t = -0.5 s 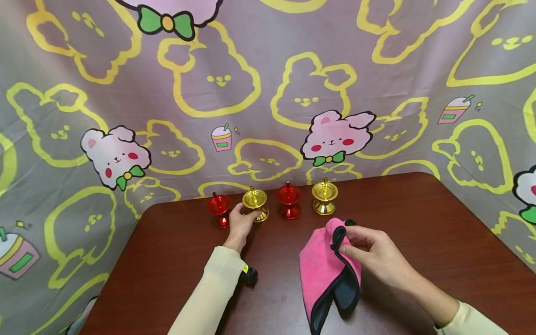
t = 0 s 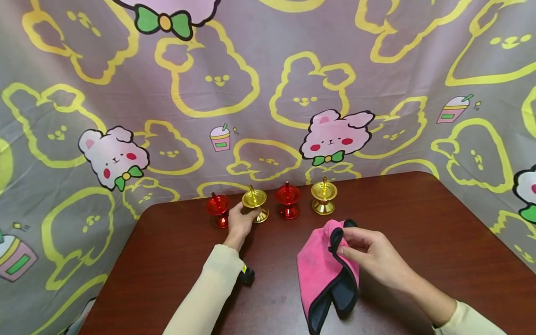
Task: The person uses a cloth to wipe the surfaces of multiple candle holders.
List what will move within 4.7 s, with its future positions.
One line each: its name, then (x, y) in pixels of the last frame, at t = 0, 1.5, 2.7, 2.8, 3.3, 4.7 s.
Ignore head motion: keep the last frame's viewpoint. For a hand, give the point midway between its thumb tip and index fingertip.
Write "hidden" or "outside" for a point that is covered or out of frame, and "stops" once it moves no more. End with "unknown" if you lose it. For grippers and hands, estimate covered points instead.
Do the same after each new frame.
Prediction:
gold candle holder: (255, 205) (300, 258) (301, 258) (301, 258) (298, 254) (307, 256)
pink cloth with black trim: (328, 271) (321, 269) (319, 272) (319, 272) (318, 269) (324, 266)
left hand: (257, 208) (302, 255) (304, 258) (304, 257) (302, 256) (310, 259)
right hand: (334, 246) (313, 246) (310, 250) (310, 249) (305, 246) (316, 242)

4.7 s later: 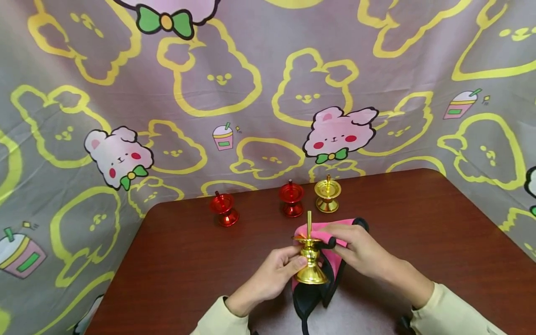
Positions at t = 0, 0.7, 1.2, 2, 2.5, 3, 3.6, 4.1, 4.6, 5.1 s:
gold candle holder: (310, 255) (305, 250) (301, 248) (308, 255) (308, 254) (306, 252) (301, 248) (304, 245) (307, 249) (305, 250)
left hand: (313, 257) (307, 254) (302, 256) (311, 256) (309, 255) (310, 255) (305, 258) (301, 249) (311, 253) (307, 252)

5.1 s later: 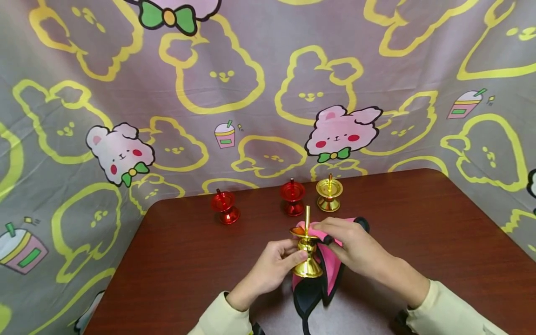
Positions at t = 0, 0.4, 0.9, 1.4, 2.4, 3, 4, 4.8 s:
gold candle holder: (307, 248) (304, 246) (301, 244) (312, 246) (309, 248) (305, 248) (297, 241) (297, 230)
left hand: (309, 251) (310, 250) (306, 253) (310, 245) (309, 248) (311, 253) (301, 244) (298, 232)

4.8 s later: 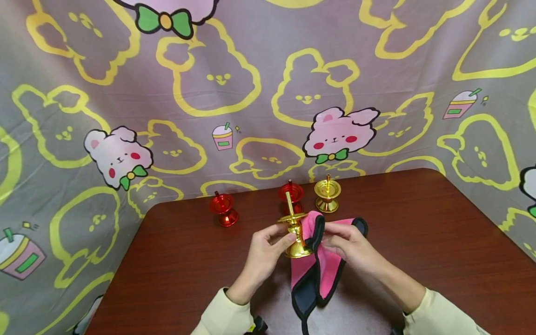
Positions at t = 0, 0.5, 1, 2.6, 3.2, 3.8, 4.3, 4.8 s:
right hand: (317, 231) (313, 238) (310, 243) (317, 243) (313, 244) (306, 244) (307, 244) (313, 240)

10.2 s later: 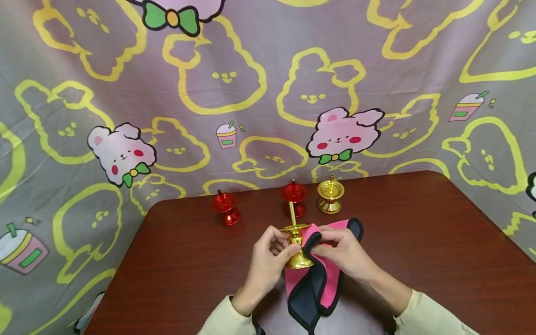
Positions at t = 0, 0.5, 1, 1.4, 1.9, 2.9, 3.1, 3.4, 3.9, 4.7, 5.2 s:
gold candle holder: (296, 241) (298, 238) (299, 242) (298, 242) (297, 240) (294, 236) (295, 231) (295, 233) (295, 236) (268, 211) (264, 202)
left hand: (295, 243) (295, 241) (293, 244) (293, 244) (293, 243) (296, 238) (293, 234) (292, 236) (298, 239) (270, 214) (264, 205)
right hand: (307, 247) (310, 244) (315, 246) (313, 247) (310, 246) (305, 237) (308, 235) (310, 237) (313, 237) (327, 241) (331, 244)

